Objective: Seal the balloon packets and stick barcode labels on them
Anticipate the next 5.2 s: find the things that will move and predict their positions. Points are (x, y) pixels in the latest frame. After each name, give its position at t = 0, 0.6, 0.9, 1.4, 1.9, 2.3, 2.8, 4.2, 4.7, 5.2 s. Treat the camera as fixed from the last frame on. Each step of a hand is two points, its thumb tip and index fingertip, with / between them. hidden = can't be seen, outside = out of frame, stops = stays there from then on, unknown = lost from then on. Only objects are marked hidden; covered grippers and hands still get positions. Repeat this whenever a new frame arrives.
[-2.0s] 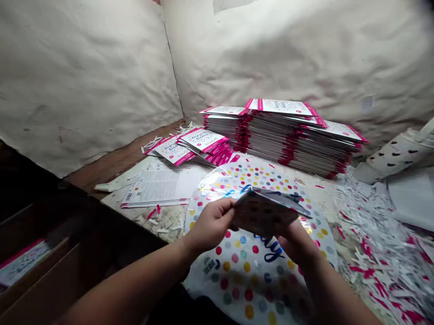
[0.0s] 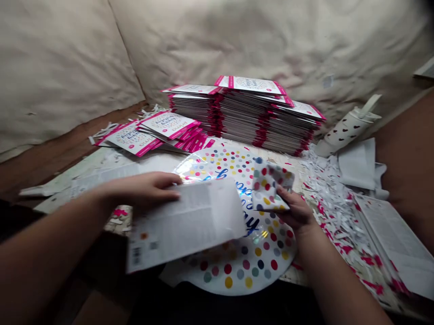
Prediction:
folded polka-dot foil balloon: (271, 186) (278, 211) (274, 222) (274, 224) (267, 219) (267, 205) (290, 194) hidden hidden hidden
white and pink balloon packet: (186, 223) (222, 222) (225, 224) (225, 222) (227, 221) (235, 234) (293, 180) (266, 232) (267, 239) (272, 246)
left hand: (176, 198)/(170, 196) (251, 217)/(253, 218) (254, 226)/(251, 225) (254, 227)/(253, 226) (248, 232)/(252, 233) (257, 221)/(257, 228) (270, 192)/(279, 191) (247, 214)/(243, 231) (250, 218)/(244, 237) (252, 222)/(247, 242)
right hand: (273, 188)/(267, 186) (284, 211)/(282, 208) (280, 220)/(277, 214) (278, 211)/(277, 212) (267, 207)/(265, 208) (274, 205)/(275, 201) (288, 205)/(284, 184) (253, 213)/(245, 213) (256, 214)/(250, 219) (262, 224)/(257, 231)

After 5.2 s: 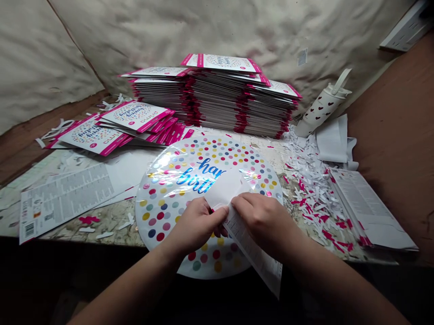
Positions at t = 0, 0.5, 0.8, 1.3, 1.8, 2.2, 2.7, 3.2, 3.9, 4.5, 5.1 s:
white and pink balloon packet: (245, 231) (244, 229) (243, 230) (239, 213) (238, 209) (247, 192) (218, 192) (215, 185) (221, 185) (235, 235) (111, 122)
left hand: (232, 209)/(228, 229) (231, 207)/(229, 225) (231, 209)/(229, 232) (219, 199)/(222, 220) (216, 198)/(217, 220) (216, 215)/(209, 187) (212, 235)/(219, 229) (206, 208)/(210, 205) (208, 200)/(210, 209) (214, 236)/(222, 224) (87, 146)/(108, 132)
right hand: (243, 209)/(239, 217) (244, 209)/(239, 214) (237, 211)/(235, 219) (262, 192)/(253, 187) (308, 173)/(301, 170) (243, 208)/(232, 189) (237, 230)/(229, 223) (231, 214)/(218, 205) (223, 222)/(220, 209) (278, 218)/(289, 182) (260, 225)/(262, 204)

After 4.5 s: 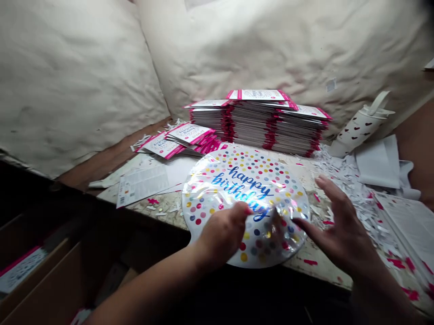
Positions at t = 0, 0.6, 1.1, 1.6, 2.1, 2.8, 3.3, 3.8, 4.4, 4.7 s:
white and pink balloon packet: (261, 221) (181, 134) (186, 130) stops
happy birthday foil balloon: (244, 197) (244, 197) (244, 197) (244, 197) (243, 196) (246, 192) (242, 193) (244, 192) (247, 189) (250, 179)
left hand: (243, 220)/(250, 214) (166, 148)/(177, 140) (185, 140)/(190, 131) (237, 261)/(242, 242) (227, 248)/(235, 251) (221, 222)/(225, 225) (204, 212)/(209, 210) (191, 203)/(190, 177) (204, 209)/(212, 213) (202, 190)/(207, 191)
right hand: (301, 216)/(313, 185) (285, 230)/(288, 211) (281, 232)/(279, 217) (282, 230)/(278, 220) (281, 234)/(275, 225) (248, 222)/(249, 231) (254, 217)/(255, 220) (268, 207)/(268, 211) (315, 241)/(293, 215) (311, 219)/(301, 212)

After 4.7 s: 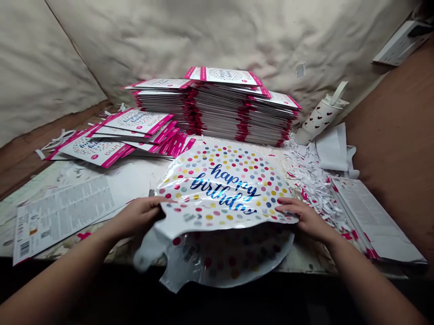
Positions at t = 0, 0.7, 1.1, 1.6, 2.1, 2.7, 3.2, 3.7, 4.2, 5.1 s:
happy birthday foil balloon: (226, 188) (216, 180) (216, 175) (216, 175) (215, 177) (217, 172) (214, 173) (215, 175) (230, 180) hidden
left hand: (165, 209)/(174, 206) (216, 245)/(231, 238) (224, 221)/(224, 197) (230, 219)/(227, 193) (234, 217)/(226, 190) (236, 221)/(226, 192) (235, 220)/(226, 191) (243, 218)/(229, 191) (212, 234)/(213, 229) (197, 233)/(190, 195)
right hand: (288, 217)/(278, 210) (274, 185)/(284, 194) (267, 181)/(273, 165) (274, 199)/(288, 189) (247, 201)/(252, 183) (277, 184)/(283, 176) (299, 179)/(313, 169) (257, 171)/(266, 159) (196, 209)/(179, 202) unknown

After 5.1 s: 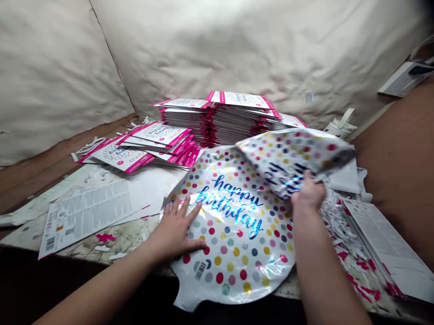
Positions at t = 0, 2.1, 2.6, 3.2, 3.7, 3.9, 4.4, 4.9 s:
happy birthday foil balloon: hidden (237, 185) (223, 193) (223, 199) (218, 232) (219, 226) (212, 211) (213, 211)
left hand: (207, 244)/(202, 204) (266, 213)/(262, 209) (204, 258)/(208, 242) (221, 245)/(221, 249) (248, 224)/(254, 208) (229, 225)/(232, 205) (225, 246)/(227, 222) (222, 248)/(221, 221)

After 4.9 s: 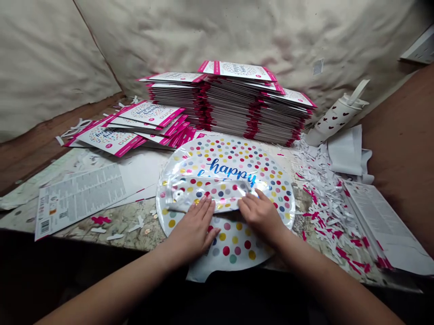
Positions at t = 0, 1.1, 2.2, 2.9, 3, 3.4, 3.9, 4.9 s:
happy birthday foil balloon: (209, 194) (236, 198) hidden (281, 275) (249, 219) (253, 221) (281, 187) (274, 193)
white and pink balloon packet: (390, 226) (390, 226) (391, 219) (243, 201) (238, 192) (238, 192) (236, 209) (237, 222)
left hand: (218, 229)/(217, 204) (231, 197)/(220, 204) unknown
right hand: (241, 209)/(233, 207) (250, 189)/(248, 185) (375, 212)/(374, 212) (242, 216)/(240, 220) (262, 200)/(250, 209) (266, 220)/(253, 208) (284, 189)/(285, 184) (267, 179)/(273, 178)

